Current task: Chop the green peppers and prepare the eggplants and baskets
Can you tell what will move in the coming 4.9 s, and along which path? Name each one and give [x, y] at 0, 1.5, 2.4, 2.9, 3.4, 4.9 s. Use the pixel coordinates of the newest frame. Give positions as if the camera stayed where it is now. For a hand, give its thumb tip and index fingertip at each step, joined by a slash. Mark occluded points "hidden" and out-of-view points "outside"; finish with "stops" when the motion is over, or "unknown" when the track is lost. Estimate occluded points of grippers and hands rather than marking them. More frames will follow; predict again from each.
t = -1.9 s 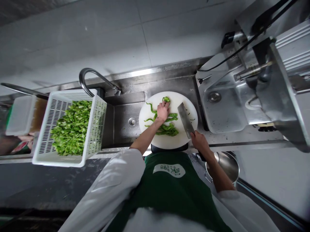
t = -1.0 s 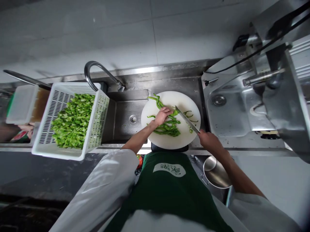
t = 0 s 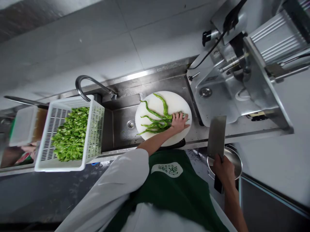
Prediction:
steel cleaver: [217, 139] [188, 125] [184, 120] [175, 118] [182, 117] [182, 118]
bunch of long green peppers: [157, 125] [157, 125] [157, 125] [162, 127] [164, 123] [158, 117]
long wavy green pepper: [152, 111] [152, 111] [149, 116] [147, 119] [153, 113] [153, 113]
green pepper stem scraps: [183, 117] [111, 180] hidden hidden hidden hidden
left hand: [189, 124]/[187, 115] [111, 170]/[113, 171] [164, 120]/[166, 111] [167, 132]/[164, 118] [171, 124]/[172, 118] [163, 121]/[163, 121]
right hand: [216, 155]/[214, 160] [194, 137]/[197, 141] [189, 135]/[191, 135] [181, 134]/[182, 134] [187, 135]/[188, 134] [187, 134]/[188, 134]

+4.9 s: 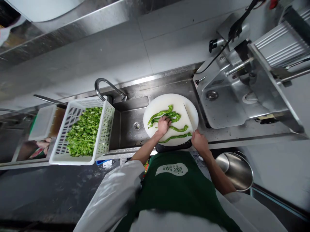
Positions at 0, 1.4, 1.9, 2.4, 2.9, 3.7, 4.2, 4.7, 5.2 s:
long curved green pepper: [175, 137] [175, 137] [175, 137] [175, 137] [175, 137] [175, 137] [175, 137] [176, 123] [174, 123]
left hand: [170, 121]/[170, 121] [131, 120]/[133, 117] [179, 151]/[180, 151] [181, 152]/[182, 148] [175, 156]/[178, 153] [167, 114]/[166, 108] [173, 119]/[170, 112] [179, 128]/[179, 127] [172, 113]/[166, 106]

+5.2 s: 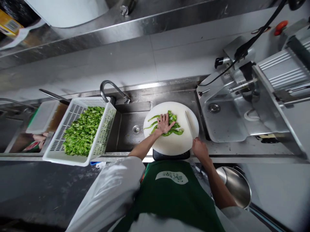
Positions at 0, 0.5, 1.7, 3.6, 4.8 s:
steel cleaver: [189, 124] [182, 124] hidden [189, 131] [185, 134]
bunch of long green peppers: [169, 127] [167, 132] [170, 132] [165, 134] [164, 134]
long curved green pepper: [174, 132] [174, 135] [168, 138] hidden hidden
left hand: [173, 121]/[167, 114] [173, 127]/[171, 121] [168, 114]/[171, 111] [182, 135]/[181, 125] [176, 134]/[172, 125]
right hand: [193, 141]/[194, 143] [188, 139]/[188, 140] unknown

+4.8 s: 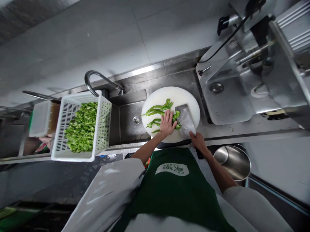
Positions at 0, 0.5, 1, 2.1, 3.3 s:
steel cleaver: [186, 119] [182, 117] [183, 120] [180, 124] hidden
bunch of long green peppers: [164, 122] [164, 121] [169, 123] [171, 123] [172, 121]
left hand: [176, 121]/[172, 112] [177, 122]/[171, 112] [175, 123]/[171, 113] [170, 122]/[167, 112] [171, 125]/[167, 115]
right hand: [189, 131]/[190, 134] [187, 129]/[188, 134] [186, 132]/[187, 139] [182, 135]/[182, 141] unknown

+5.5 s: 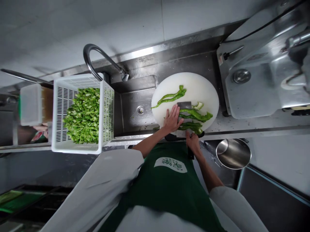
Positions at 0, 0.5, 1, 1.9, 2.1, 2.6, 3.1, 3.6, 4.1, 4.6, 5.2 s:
steel cleaver: [186, 117] [184, 113] [200, 108] [218, 103] [219, 107] [208, 137] [195, 114] [203, 123] [205, 126] [203, 124] [202, 126]
bunch of long green peppers: hidden [193, 116] [191, 112] [189, 107] [189, 107] [189, 107] [188, 103] [191, 102] stops
long wavy green pepper: [170, 97] [170, 97] [170, 97] [170, 96] [170, 95] [143, 102] [167, 125] [171, 121] [175, 119] stops
right hand: [186, 131]/[186, 137] [181, 126]/[180, 130] [202, 123]/[200, 127] [222, 122]/[221, 123] [220, 125]/[219, 126] [231, 145]/[233, 147] [213, 121]/[216, 122] [215, 137]/[216, 140] [213, 137]/[217, 143] [214, 136]/[218, 142] [211, 137]/[216, 142]

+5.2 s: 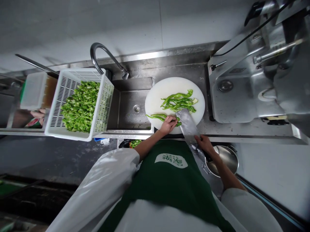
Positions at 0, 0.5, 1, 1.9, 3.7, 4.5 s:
steel cleaver: [188, 126] [185, 126] [182, 128] hidden [169, 125] [164, 125]
long wavy green pepper: [164, 118] [163, 117] [163, 118] [166, 122] [169, 124] [169, 125]
left hand: [177, 124]/[179, 122] [178, 120]/[174, 110] [174, 119]/[171, 108] [166, 115]/[165, 105] stops
right hand: [195, 137]/[199, 142] [192, 138]/[196, 144] [187, 138]/[191, 144] unknown

